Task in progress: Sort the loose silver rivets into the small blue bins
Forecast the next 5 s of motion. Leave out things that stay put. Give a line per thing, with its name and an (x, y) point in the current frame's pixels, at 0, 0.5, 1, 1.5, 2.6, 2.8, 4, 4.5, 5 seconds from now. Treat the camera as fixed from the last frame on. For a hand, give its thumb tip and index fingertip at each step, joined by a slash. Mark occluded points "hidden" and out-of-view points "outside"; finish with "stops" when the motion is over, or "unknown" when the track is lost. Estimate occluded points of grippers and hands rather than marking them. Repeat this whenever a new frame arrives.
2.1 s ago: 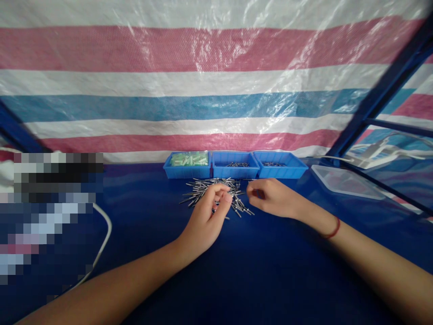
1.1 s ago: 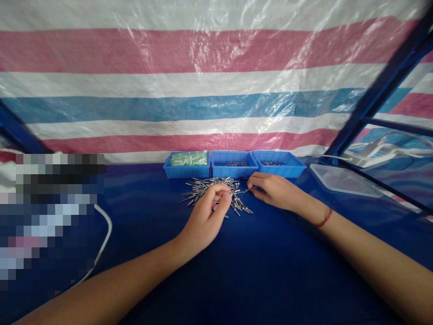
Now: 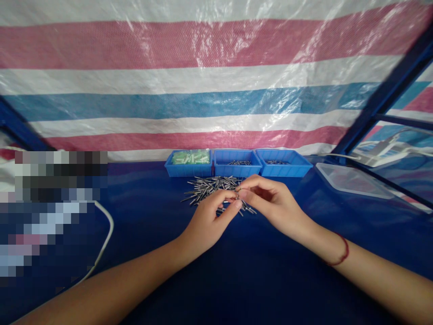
silver rivet: (237, 192) (236, 192) (236, 188) (273, 162) hidden hidden hidden hidden hidden
silver rivet: hidden hidden hidden (252, 188) (252, 191) (249, 191) (236, 195) (238, 193) (235, 192)
left hand: (239, 203)/(243, 202) (231, 195)/(232, 193) (232, 195)/(229, 196) (230, 195)/(232, 194) (232, 197)/(235, 196) (232, 197)/(235, 196) (240, 203)/(244, 206) (238, 202)/(241, 203) (232, 196)/(233, 196)
right hand: (240, 193)/(237, 195) (241, 194)/(236, 195) (242, 187)/(240, 191) (277, 157)/(275, 165) (259, 191)/(256, 195) (256, 192)/(254, 196) (238, 196)/(237, 198) (239, 193)/(238, 195) (238, 192)/(236, 194)

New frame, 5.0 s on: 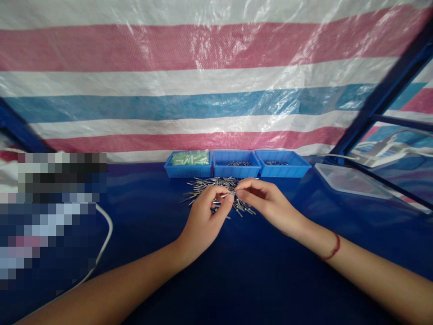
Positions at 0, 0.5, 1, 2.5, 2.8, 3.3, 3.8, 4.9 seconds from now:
silver rivet: hidden hidden hidden (240, 185) (232, 194) (231, 200) (233, 197) (230, 195)
left hand: (230, 197)/(232, 197) (232, 198)/(229, 196) (230, 197)/(231, 192) (231, 198)/(233, 190) (230, 196)/(234, 196) (235, 204)/(235, 218) (237, 204)/(239, 212) (233, 200)/(231, 196)
right hand: (236, 193)/(234, 195) (234, 192)/(233, 201) (275, 160)/(267, 164) (242, 185)/(241, 187) (231, 200)/(232, 203) (234, 203)/(229, 201) (236, 197)/(233, 197) (235, 197)/(232, 204)

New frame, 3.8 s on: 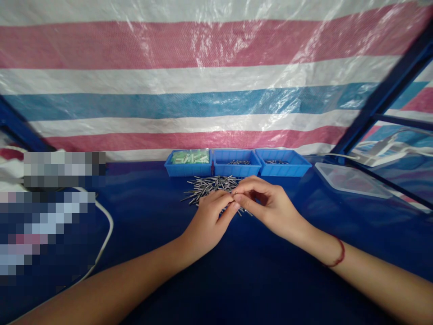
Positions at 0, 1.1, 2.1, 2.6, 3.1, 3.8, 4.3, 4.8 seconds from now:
left hand: (238, 203)/(239, 210) (233, 199)/(232, 194) (223, 202)/(230, 202) (228, 203)/(229, 201) (229, 201)/(229, 207) (223, 192)/(225, 195) (228, 196)/(230, 195) (229, 196)/(228, 192)
right hand: (236, 196)/(234, 196) (235, 196)/(232, 203) (246, 179)/(247, 189) (244, 183)/(246, 193) (242, 184)/(244, 194) (234, 194)/(234, 195) (236, 194)/(233, 195) (237, 190)/(234, 194)

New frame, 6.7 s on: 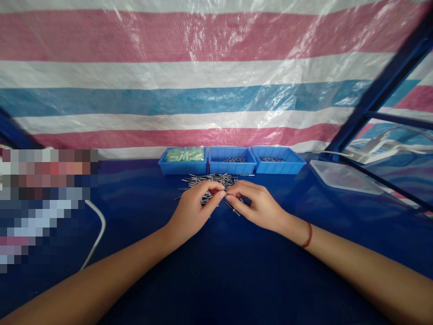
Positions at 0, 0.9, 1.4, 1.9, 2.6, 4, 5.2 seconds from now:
silver rivet: (225, 192) (225, 192) (230, 191) (278, 150) hidden hidden hidden
left hand: (223, 194)/(224, 190) (221, 192)/(226, 191) (222, 193)/(225, 194) (216, 198)/(222, 192) (211, 206)/(209, 207) (225, 201)/(225, 204) (222, 197)/(221, 188)
right hand: (229, 198)/(226, 201) (228, 197)/(228, 202) (233, 195)/(232, 199) (274, 153)/(273, 157) (257, 168)/(254, 169) (226, 195)/(228, 199) (229, 189)/(227, 193)

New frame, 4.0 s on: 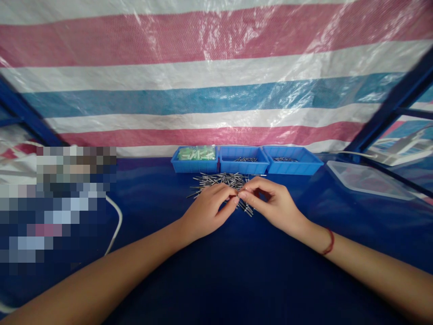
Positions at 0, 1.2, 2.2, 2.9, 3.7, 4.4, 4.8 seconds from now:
silver rivet: hidden hidden hidden hidden (237, 204) (234, 193) (237, 190)
left hand: (238, 199)/(238, 203) (235, 196)/(234, 187) (234, 204)/(237, 204) (229, 200)/(230, 202) (233, 202)/(232, 204) (224, 197)/(234, 190) (233, 193)/(233, 191)
right hand: (240, 194)/(242, 198) (243, 188)/(240, 192) (257, 174)/(255, 185) (243, 200)/(248, 208) (241, 204)/(242, 207) (241, 197)/(238, 200) (242, 192)/(239, 194)

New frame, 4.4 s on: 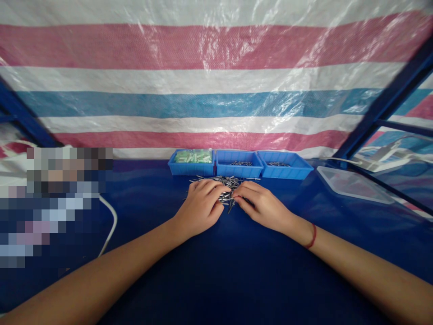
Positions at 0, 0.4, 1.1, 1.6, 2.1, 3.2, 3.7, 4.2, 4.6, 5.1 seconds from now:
silver rivet: (229, 196) (233, 193) (234, 193) (240, 193) (281, 165) hidden hidden hidden hidden hidden
silver rivet: hidden hidden hidden hidden hidden (231, 196) (233, 199) (235, 194) (239, 198) (287, 155)
left hand: (219, 200)/(230, 193) (228, 195)/(229, 194) (227, 194)/(229, 194) (232, 199)/(234, 194) (233, 212)/(227, 208) (231, 202)/(230, 197) (230, 199)/(231, 200) (229, 196)/(231, 197) (229, 197)/(233, 194) (223, 208)/(225, 200)
right hand: (236, 199)/(233, 202) (237, 194)/(234, 197) (237, 196)/(234, 198) (246, 190)/(247, 198) (287, 153)/(282, 163) (237, 197)/(234, 199) (234, 204)/(231, 201) (239, 200)/(232, 193) (243, 199)/(244, 202) (281, 155)/(281, 158)

